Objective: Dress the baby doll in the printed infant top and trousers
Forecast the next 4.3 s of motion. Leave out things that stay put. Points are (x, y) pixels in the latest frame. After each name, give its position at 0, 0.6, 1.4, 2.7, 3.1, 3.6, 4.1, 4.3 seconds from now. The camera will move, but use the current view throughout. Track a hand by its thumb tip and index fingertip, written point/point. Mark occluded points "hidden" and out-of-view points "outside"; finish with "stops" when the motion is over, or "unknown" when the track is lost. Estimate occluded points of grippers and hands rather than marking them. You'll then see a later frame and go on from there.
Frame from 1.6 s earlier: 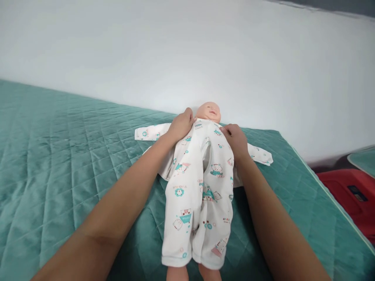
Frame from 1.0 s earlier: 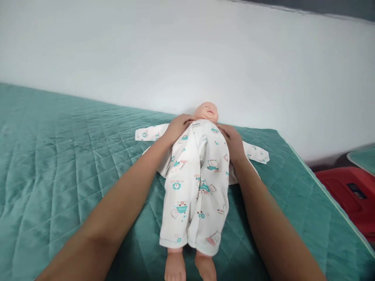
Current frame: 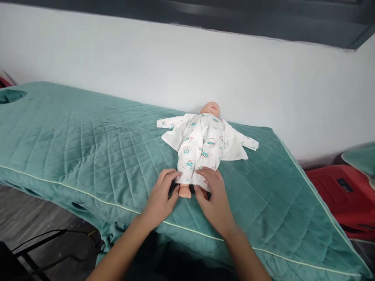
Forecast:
white printed infant trousers: (199, 154) (201, 151) (198, 156) (202, 161) (201, 158) (200, 156) (199, 160) (199, 160)
left hand: (177, 186)/(182, 175) (180, 181)/(185, 179) (168, 190)/(171, 190) (194, 199)/(199, 193) (172, 194)/(178, 183) (171, 191)/(177, 187) (166, 172)/(172, 165) (181, 154)/(185, 146)
right hand: (199, 186)/(196, 174) (194, 181)/(190, 180) (189, 192)/(185, 196) (215, 207)/(213, 205) (198, 201)/(192, 189) (193, 193)/(189, 195) (226, 178)/(220, 170) (224, 165)/(217, 158)

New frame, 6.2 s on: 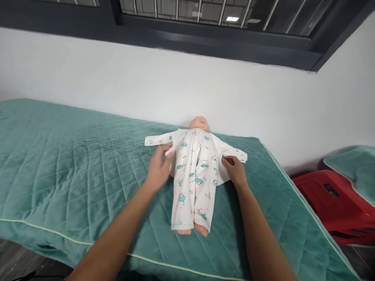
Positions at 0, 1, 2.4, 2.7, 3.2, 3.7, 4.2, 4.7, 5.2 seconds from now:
white printed infant top: (177, 146) (192, 150) (196, 151) (197, 150) (198, 151) (197, 154) stops
right hand: (222, 158)/(223, 158) (226, 152)/(222, 148) (203, 166)/(202, 170) (209, 163)/(207, 167) (215, 160)/(213, 167) (211, 136)/(211, 138) (202, 132)/(205, 133) (206, 131)/(203, 131) (202, 132)/(201, 130)

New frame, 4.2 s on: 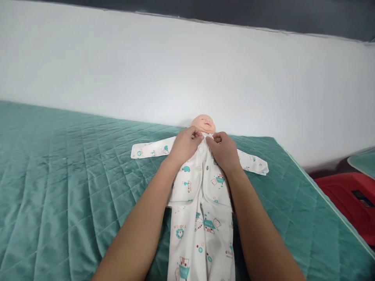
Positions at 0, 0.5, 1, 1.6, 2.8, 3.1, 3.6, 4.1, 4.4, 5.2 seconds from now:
left hand: (202, 136)/(202, 138) (204, 131)/(204, 133) (206, 135)/(207, 136) (206, 138)/(203, 138) (201, 137)/(209, 137) (199, 136)/(209, 136) (199, 136)/(208, 136) (199, 146)/(200, 150) (204, 156)/(202, 155) (204, 154)/(200, 156)
right hand: (208, 138)/(212, 139) (214, 137)/(209, 137) (209, 139)/(207, 135) (202, 145)/(205, 137) (211, 135)/(210, 134) (208, 137)/(206, 141) (211, 141)/(207, 146) (209, 157)/(213, 157) (207, 157)/(212, 156) (210, 157)/(209, 156)

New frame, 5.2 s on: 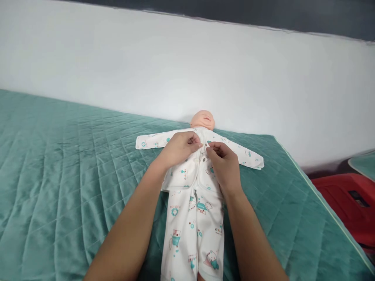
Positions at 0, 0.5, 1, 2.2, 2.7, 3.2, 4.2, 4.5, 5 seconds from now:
left hand: (202, 144)/(198, 147) (202, 144)/(202, 145) (207, 143)/(205, 145) (203, 146)/(201, 149) (199, 147)/(200, 152) (202, 146)/(200, 153) (197, 145)/(195, 148) (197, 144)/(196, 149) (201, 166)/(197, 164)
right hand: (207, 148)/(207, 147) (206, 148)/(204, 145) (207, 149)/(205, 144) (205, 150)/(204, 147) (203, 153)/(204, 146) (202, 156)/(205, 145) (207, 162)/(208, 165) (210, 162)/(209, 165) (208, 160)/(211, 168)

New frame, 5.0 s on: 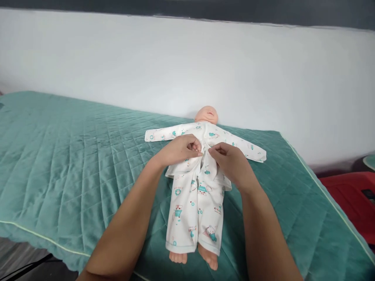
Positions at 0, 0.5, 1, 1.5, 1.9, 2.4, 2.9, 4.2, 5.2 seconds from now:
left hand: (203, 154)/(200, 153) (208, 147)/(202, 150) (207, 147)/(202, 151) (206, 147)/(202, 149) (207, 150)/(203, 152) (202, 153)/(204, 153) (199, 155)/(202, 150) (201, 157)/(206, 152) (191, 161)/(191, 147)
right hand: (210, 150)/(212, 157) (208, 145)/(208, 152) (209, 144)/(208, 153) (208, 144)/(207, 155) (212, 143)/(210, 149) (210, 142)/(210, 150) (210, 145)/(208, 152) (210, 147)/(214, 135) (202, 177)/(208, 153)

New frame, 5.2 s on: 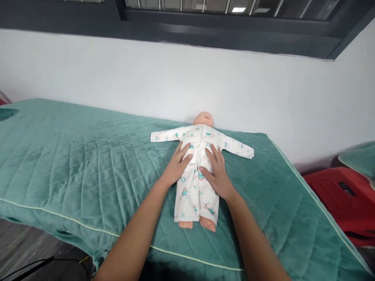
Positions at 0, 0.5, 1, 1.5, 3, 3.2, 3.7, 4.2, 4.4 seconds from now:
left hand: (191, 155)/(191, 144) (141, 241)/(155, 221) unknown
right hand: (201, 167)/(205, 148) (217, 247)/(223, 222) (219, 245)/(226, 220) (206, 218)/(211, 225) (207, 231)/(200, 223) (196, 223)/(186, 217) (195, 226)/(188, 228) (199, 222)/(191, 217) (200, 222)/(192, 221)

